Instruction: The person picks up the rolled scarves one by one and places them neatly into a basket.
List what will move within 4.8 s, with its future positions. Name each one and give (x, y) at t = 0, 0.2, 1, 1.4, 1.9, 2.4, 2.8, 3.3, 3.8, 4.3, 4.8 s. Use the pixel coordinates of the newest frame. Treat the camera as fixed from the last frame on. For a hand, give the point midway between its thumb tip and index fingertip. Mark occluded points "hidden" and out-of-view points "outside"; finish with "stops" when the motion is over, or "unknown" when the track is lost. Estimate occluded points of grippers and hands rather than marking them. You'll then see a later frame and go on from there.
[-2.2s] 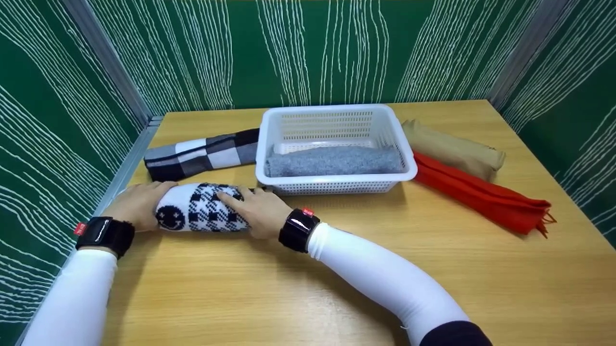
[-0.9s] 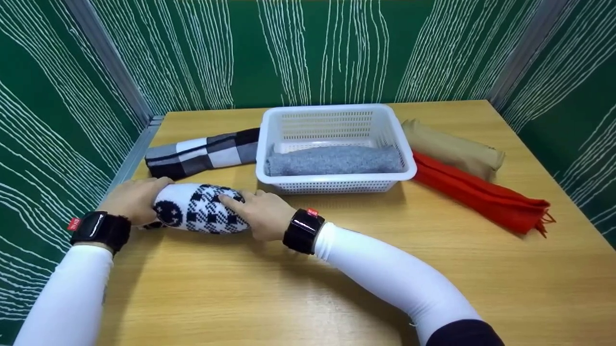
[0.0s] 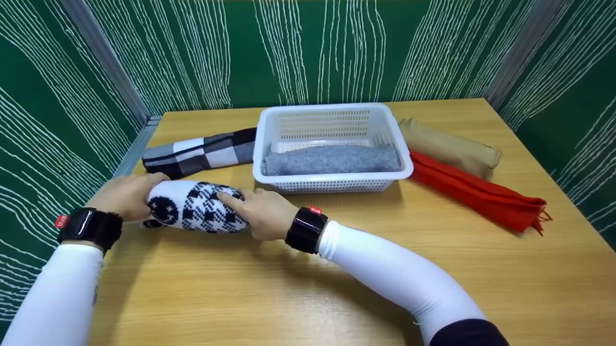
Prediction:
black-and-white houndstooth rolled scarf with smiley faces: (189, 206) (189, 204) (189, 198) (189, 196) (194, 192) (203, 188) (209, 186) (218, 178) (226, 171) (242, 164) (255, 159)
left hand: (180, 198) (179, 197) (179, 190) (176, 187) (180, 181) (187, 178) (194, 173) (198, 167) (203, 160) (214, 155) (225, 149)
right hand: (249, 208) (249, 208) (250, 200) (250, 198) (251, 197) (258, 193) (265, 193) (271, 184) (280, 175) (295, 167) (309, 161)

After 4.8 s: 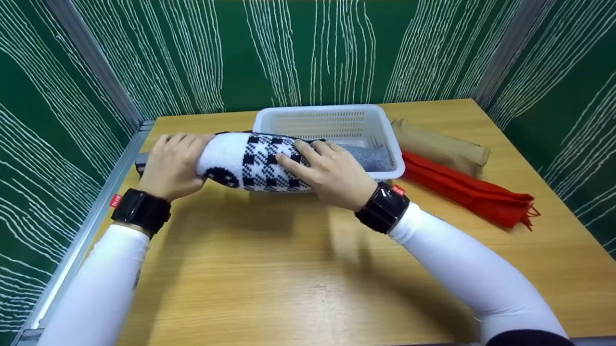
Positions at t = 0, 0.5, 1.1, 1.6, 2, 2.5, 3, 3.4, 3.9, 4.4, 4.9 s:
black-and-white houndstooth rolled scarf with smiley faces: (249, 161) (258, 159) (270, 155) (278, 153) (285, 150) (292, 147) (298, 145) (305, 143) (310, 142) (313, 140) (317, 137)
left hand: (219, 152) (228, 149) (239, 147) (246, 144) (252, 142) (260, 141) (267, 140) (271, 139) (276, 137) (279, 135) (284, 132)
right hand: (303, 162) (312, 161) (324, 161) (334, 149) (344, 142) (350, 138) (357, 135) (364, 135) (368, 132) (371, 129) (367, 136)

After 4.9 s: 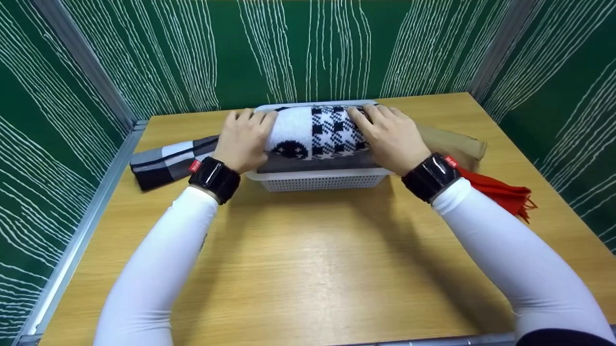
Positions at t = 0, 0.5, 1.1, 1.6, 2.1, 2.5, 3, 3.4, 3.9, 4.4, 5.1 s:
left hand: (282, 129) (285, 125) (288, 125) (292, 127) stops
right hand: (366, 130) (375, 117) (374, 118) (377, 116) (377, 118) (378, 115) (378, 115) (377, 114) (375, 116) (374, 121) (370, 122)

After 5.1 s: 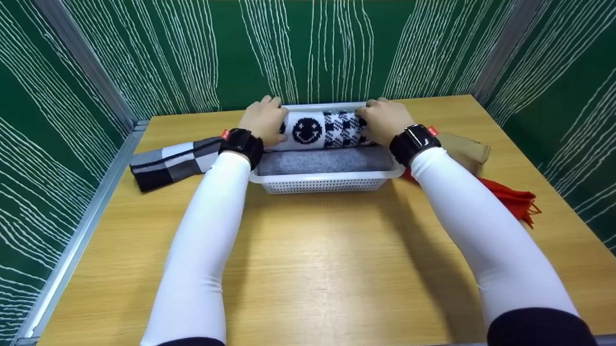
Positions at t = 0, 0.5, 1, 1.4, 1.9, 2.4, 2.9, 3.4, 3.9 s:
left hand: (297, 128) (297, 127) (293, 136) (290, 139) (293, 143) (291, 141) (288, 137) (285, 136) (289, 132)
right hand: (373, 123) (378, 120) (376, 128) (374, 134) (372, 136) (371, 135) (370, 134) (372, 132) (371, 129)

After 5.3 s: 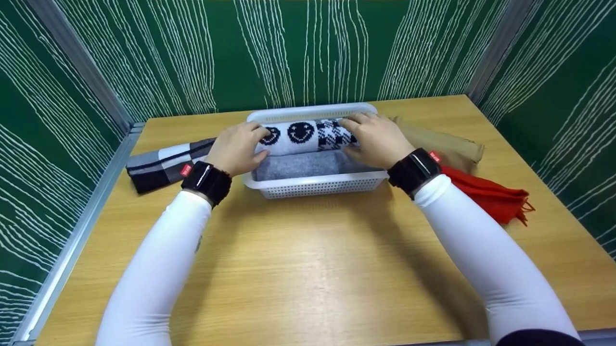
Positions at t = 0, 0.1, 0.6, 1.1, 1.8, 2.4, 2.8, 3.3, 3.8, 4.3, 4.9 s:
left hand: (281, 142) (279, 142) (271, 144) (265, 144) (245, 144) (226, 148) (215, 149) (208, 150) (202, 151) (196, 152) (188, 153)
right hand: (353, 134) (351, 136) (344, 143) (338, 149) (328, 158) (321, 166) (314, 169) (309, 176) (304, 183) (298, 190) (291, 201)

